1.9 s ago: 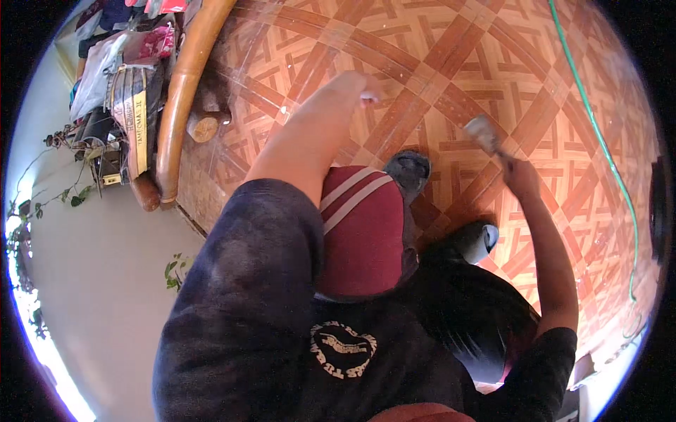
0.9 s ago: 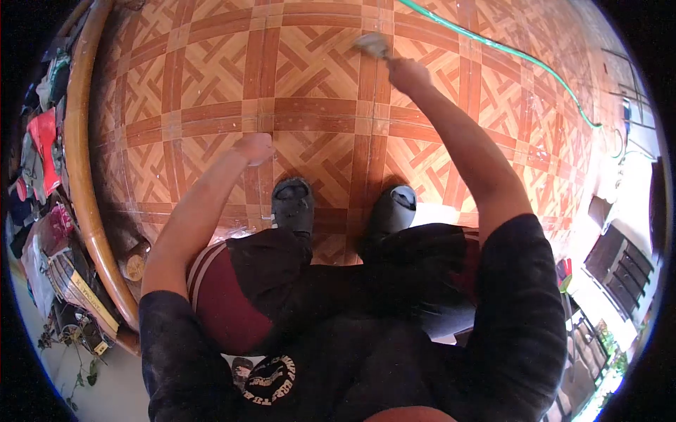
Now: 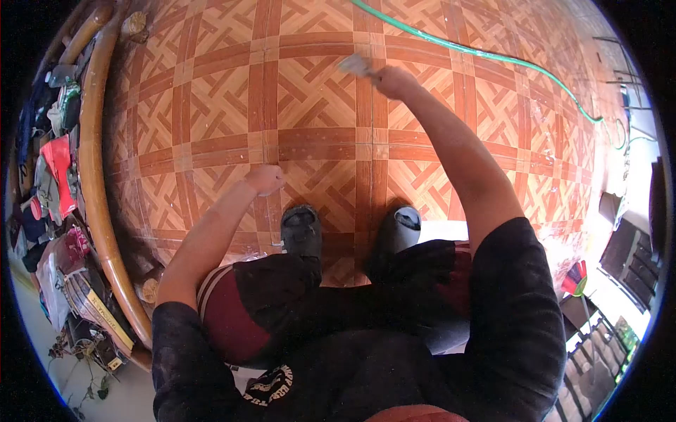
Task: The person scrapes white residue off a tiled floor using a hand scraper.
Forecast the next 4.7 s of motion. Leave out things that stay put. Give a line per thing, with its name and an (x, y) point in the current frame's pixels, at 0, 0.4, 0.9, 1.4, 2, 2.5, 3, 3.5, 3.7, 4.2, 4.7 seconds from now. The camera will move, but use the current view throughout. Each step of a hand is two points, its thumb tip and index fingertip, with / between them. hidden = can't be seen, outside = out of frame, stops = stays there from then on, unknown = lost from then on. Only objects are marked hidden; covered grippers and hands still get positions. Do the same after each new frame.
metal hand scraper: (363, 71) (386, 65) (327, 63) (343, 44) (346, 84) (324, 78) (317, 88) (314, 77) (318, 91) (287, 140) (302, 148)
left hand: (282, 182)/(278, 180) (282, 182)/(278, 180) (280, 185)/(274, 184) (283, 178)/(277, 178) (279, 179)/(272, 177) (282, 180)/(276, 178) (279, 174)/(275, 174) (277, 177)/(271, 176) (278, 179)/(272, 177) (275, 202)/(265, 205) (271, 198)/(262, 200)
right hand: (381, 78)/(385, 78) (384, 83)/(385, 81) (344, 67)/(348, 69) (341, 58)/(345, 57) (359, 110)/(360, 110) (331, 100)/(333, 99) (332, 93)/(337, 93) (321, 98)/(324, 98) (337, 99)/(342, 97) (308, 130)/(308, 126) (320, 138)/(319, 135)

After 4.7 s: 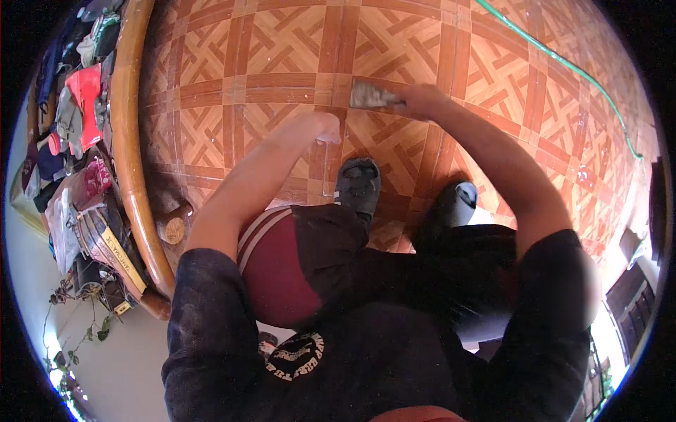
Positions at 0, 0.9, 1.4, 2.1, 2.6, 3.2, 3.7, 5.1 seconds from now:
metal hand scraper: (380, 98) (459, 61) (408, 65) (500, 152) (549, 181) (568, 179) (586, 140) (573, 42)
left hand: (337, 144)/(326, 144) (345, 141)/(327, 141) (335, 145)/(320, 143) (363, 130)/(348, 130) (345, 111)/(333, 113) unknown
right hand: (403, 92)/(400, 89) (469, 88)/(467, 82) (431, 70)/(433, 73) (504, 172)/(501, 167) (547, 199)/(548, 192) (565, 193)/(561, 191) (586, 146)/(581, 152) (571, 47)/(569, 56)

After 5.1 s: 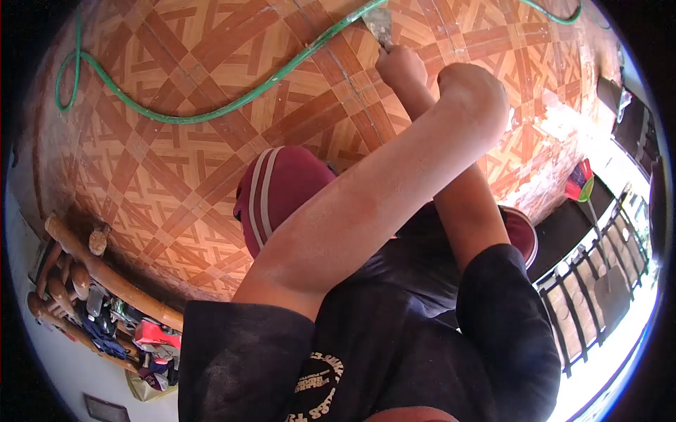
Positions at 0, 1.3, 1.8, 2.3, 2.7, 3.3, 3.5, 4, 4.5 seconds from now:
metal hand scraper: (382, 32) (357, 10) outside (463, 29) (453, 53) (414, 114) (486, 58) (487, 88) (491, 89)
left hand: (481, 113)/(473, 101) (508, 86)/(494, 66) (436, 151)/(438, 140) (439, 125)/(432, 118) (458, 125)/(436, 127) (485, 118)/(454, 109) (501, 137)/(473, 123) (500, 180)/(478, 168) (499, 194)/(483, 179)
right hand: (381, 56)/(388, 63) (361, 25)/(373, 31) outside/(432, 2) (456, 43)/(461, 50) (451, 63)/(456, 70) (415, 119)/(413, 125) (476, 73)/(476, 74) (477, 101)/(475, 102) (481, 102)/(479, 106)

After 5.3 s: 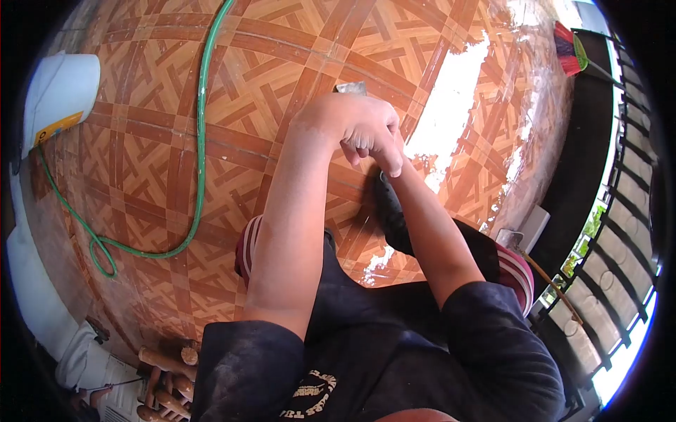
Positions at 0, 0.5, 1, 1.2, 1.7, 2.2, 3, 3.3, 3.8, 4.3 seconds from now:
metal hand scraper: (352, 90) (386, 90) (388, 77) (389, 27) (449, 172) (473, 97) (476, 119) (470, 83) (473, 83) (469, 183)
left hand: (391, 178)/(377, 151) (399, 162)/(374, 147) (415, 172)/(389, 156) (419, 174)/(392, 158) (416, 162)/(396, 146) (386, 168)/(364, 155) (378, 160)/(355, 151) (364, 160)/(338, 153) (359, 160)/(336, 152) (381, 171)/(362, 159)
right hand: (362, 122)/(368, 121) (388, 103)/(395, 106) (389, 92)/(396, 94) (395, 45)/(397, 44) (454, 189)/(452, 185) (473, 114)/(471, 119) (476, 128)/(474, 134) (468, 98)/(467, 107) (471, 102)/(468, 104) (465, 202)/(468, 194)

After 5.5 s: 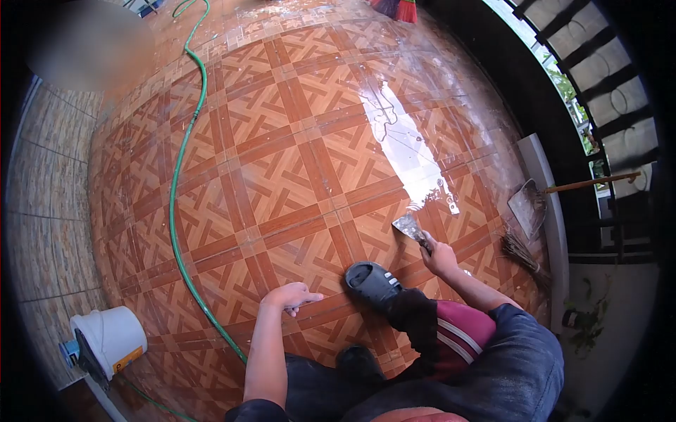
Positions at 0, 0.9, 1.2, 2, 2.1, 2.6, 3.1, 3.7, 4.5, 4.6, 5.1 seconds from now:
metal hand scraper: (415, 233) (440, 210) (456, 249) (439, 103) (432, 91) (434, 94) (440, 166) (403, 60) (426, 123) (420, 111) hidden
left hand: (325, 296)/(304, 302) (338, 292)/(318, 296) (335, 264)/(321, 272) (310, 219)/(306, 226) (321, 212)/(317, 220) (403, 96)/(383, 94) (401, 74)/(380, 73) (393, 98)/(368, 103) (407, 99)/(384, 104) (408, 102)/(386, 105) (412, 101)/(394, 100)
right hand: (424, 250)/(423, 235) (439, 228)/(440, 225) (460, 257)/(460, 255) (439, 113)/(440, 118) (435, 102)/(437, 108) (437, 106)/(439, 111) (448, 180)/(445, 177) (405, 68)/(406, 74) (430, 134)/(426, 130) (424, 121)/(422, 115) (387, 110)/(389, 106)

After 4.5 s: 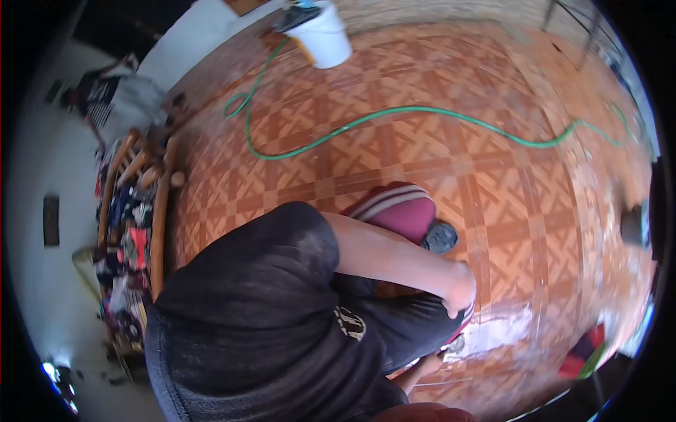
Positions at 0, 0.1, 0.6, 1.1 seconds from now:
left hand: (450, 316)/(454, 299) (448, 318)/(454, 301) (452, 325)/(462, 312) (458, 312)/(463, 293)
right hand: (440, 349)/(446, 348) (454, 348)/(461, 348) (475, 317)/(479, 321) (457, 318)/(456, 322)

